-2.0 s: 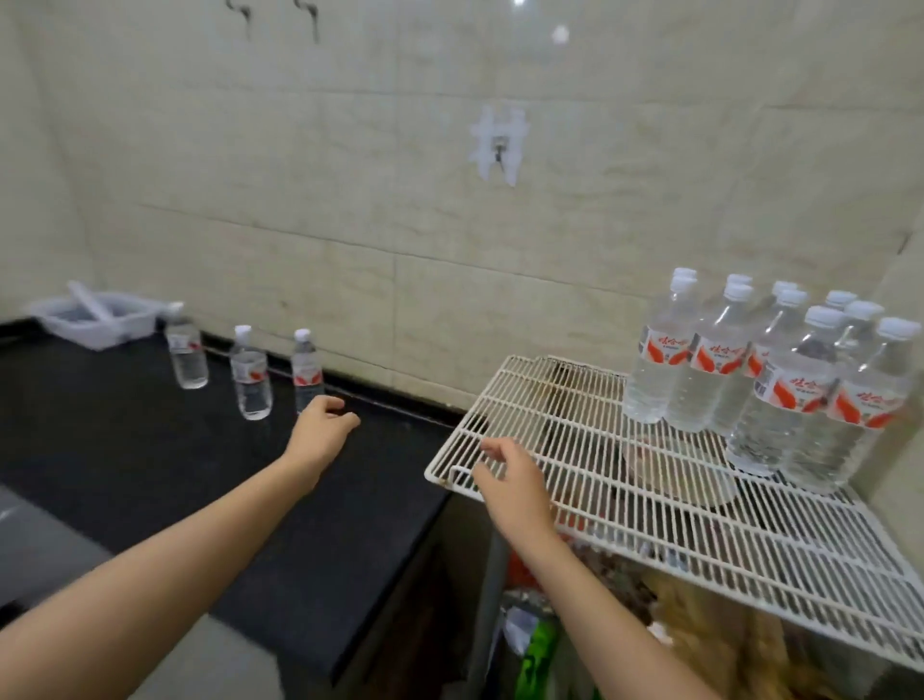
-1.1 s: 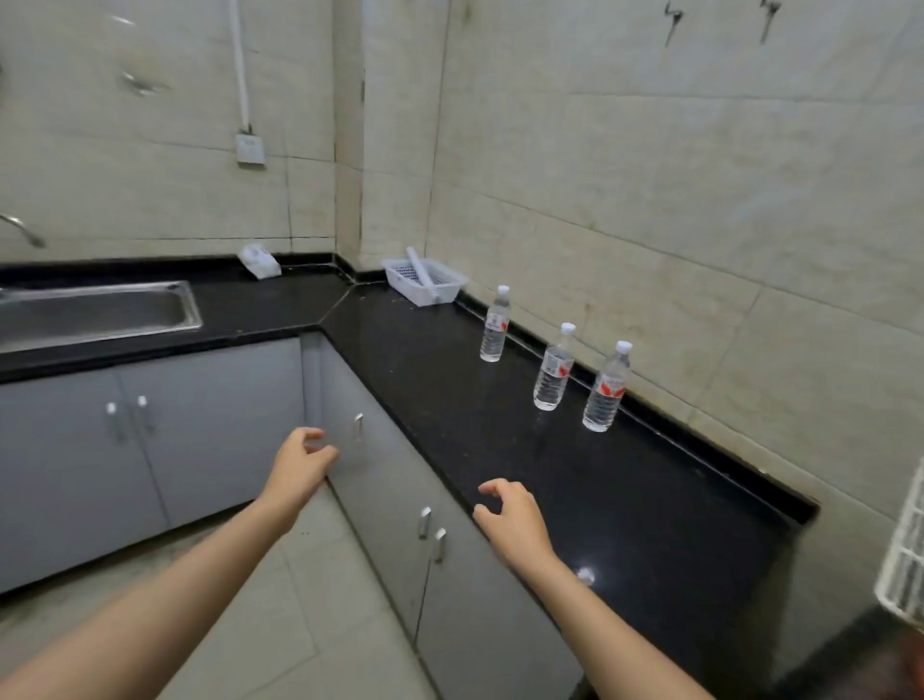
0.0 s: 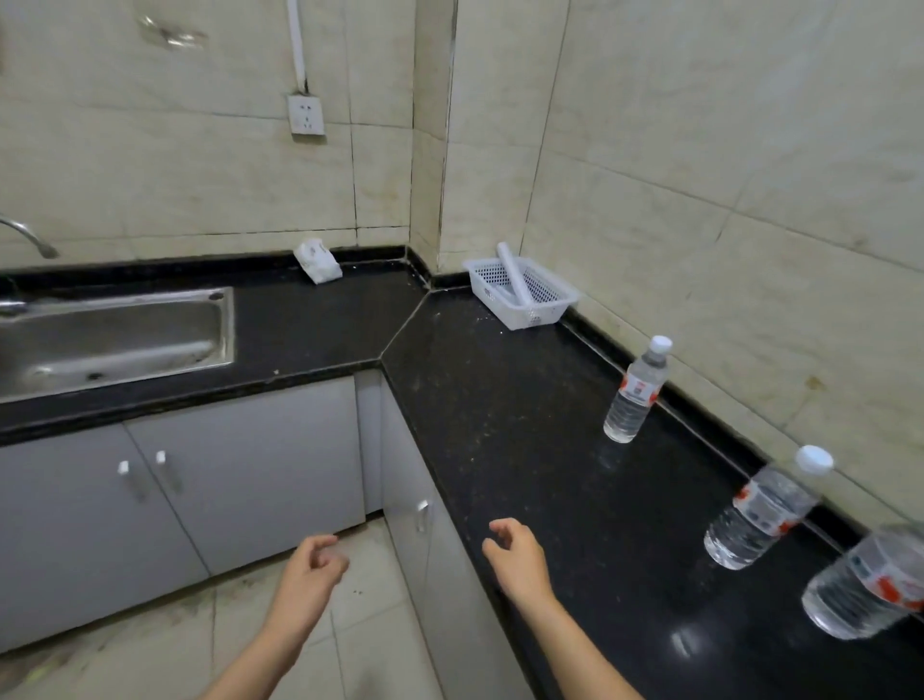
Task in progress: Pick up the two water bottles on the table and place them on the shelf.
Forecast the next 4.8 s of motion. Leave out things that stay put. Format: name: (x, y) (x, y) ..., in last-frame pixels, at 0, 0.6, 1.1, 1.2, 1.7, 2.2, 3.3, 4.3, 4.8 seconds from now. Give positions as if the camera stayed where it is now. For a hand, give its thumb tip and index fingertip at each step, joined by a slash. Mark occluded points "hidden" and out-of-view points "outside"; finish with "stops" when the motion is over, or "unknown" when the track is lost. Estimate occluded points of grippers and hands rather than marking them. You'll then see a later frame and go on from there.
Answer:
clear water bottle with red label: (635, 394) (635, 394) (635, 394) (635, 394) (636, 393) (630, 404) (571, 494) hidden hidden
clear water bottle with red label: (761, 512) (761, 512) (761, 512) (761, 512) (762, 504) (731, 479) (600, 610) hidden hidden
left hand: (343, 562)/(343, 543) (429, 414)/(432, 407) (530, 448)/(536, 445) (550, 448)/(555, 444) (653, 414)/(621, 374) (635, 420)/(643, 396) (553, 491)/(607, 513) unknown
right hand: (486, 542)/(488, 526) (531, 453)/(539, 448) (623, 540)/(639, 542) (661, 548)/(682, 552) (726, 505)/(773, 503) (701, 472)/(751, 493) (593, 578)/(641, 645) unknown

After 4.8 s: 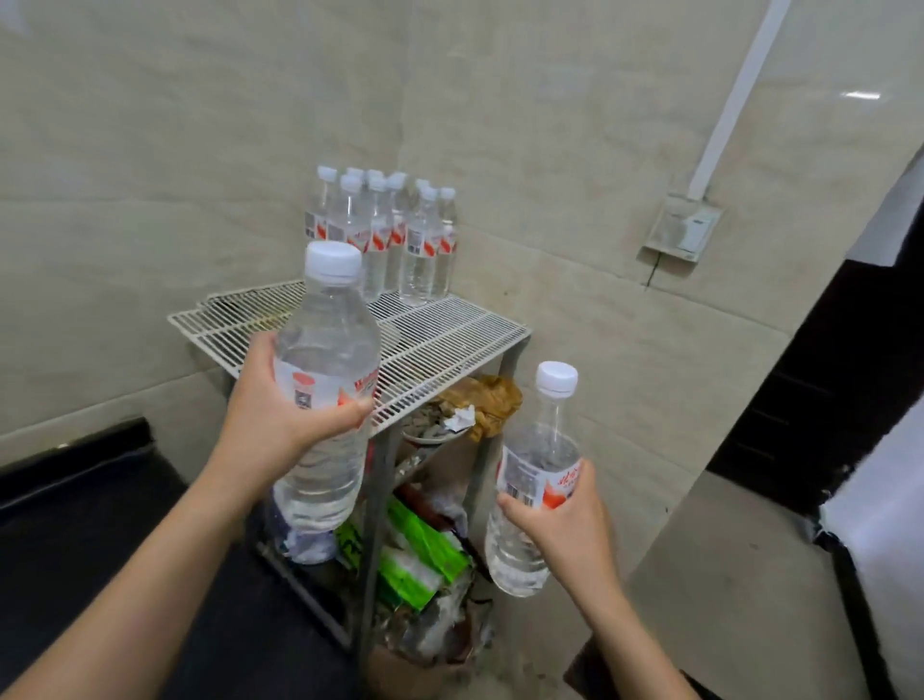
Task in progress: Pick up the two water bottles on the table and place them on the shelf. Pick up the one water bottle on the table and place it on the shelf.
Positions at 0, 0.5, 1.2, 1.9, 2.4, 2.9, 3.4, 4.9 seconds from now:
clear water bottle with red label: (325, 393) (383, 275) (377, 278) (381, 248) (375, 251) stops
clear water bottle with red label: (534, 483) (488, 280) (415, 264) (395, 256) (388, 255) (405, 252) stops
left hand: (382, 411)/(318, 340) (411, 262)/(357, 238) (392, 262)/(348, 255) (401, 235)/(349, 237) (397, 267)/(355, 254) (363, 292)/(317, 264) outside unknown
right hand: (492, 496)/(540, 469) (464, 289)/(493, 274) (408, 283)/(430, 260) (400, 296)/(411, 267) (399, 296)/(409, 274) (416, 269)/(429, 234) (178, 527)/(128, 513) outside

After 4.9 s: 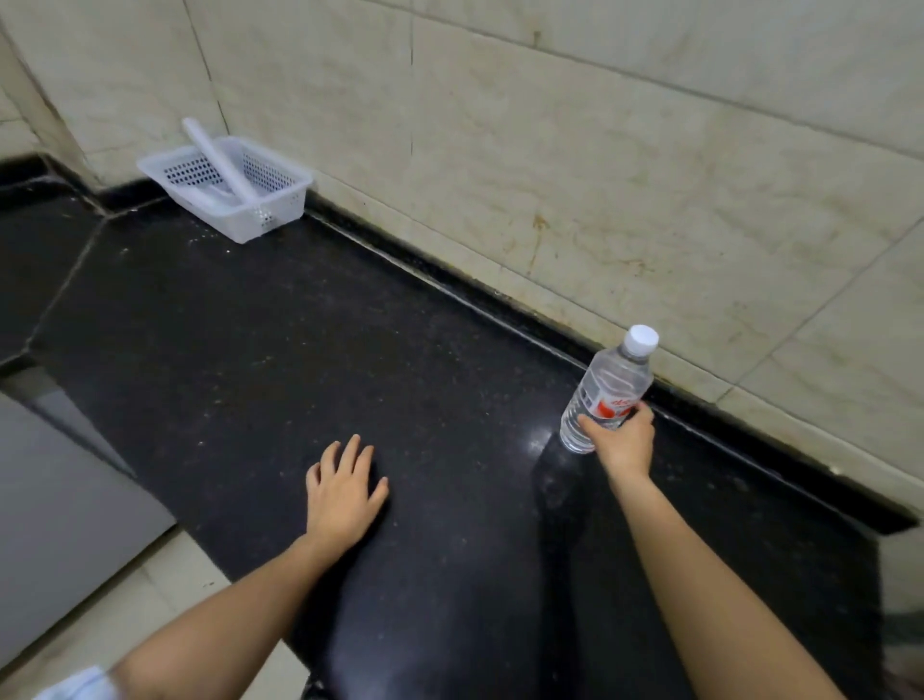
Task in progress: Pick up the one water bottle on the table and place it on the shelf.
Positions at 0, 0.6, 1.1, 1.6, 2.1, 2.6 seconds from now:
clear water bottle with red label: (606, 394) (600, 412) outside hidden hidden hidden
left hand: (385, 472)/(368, 439) (367, 453)/(359, 450) (519, 540)/(505, 514) unknown
right hand: (573, 419)/(626, 405) (569, 409)/(630, 411) outside unknown

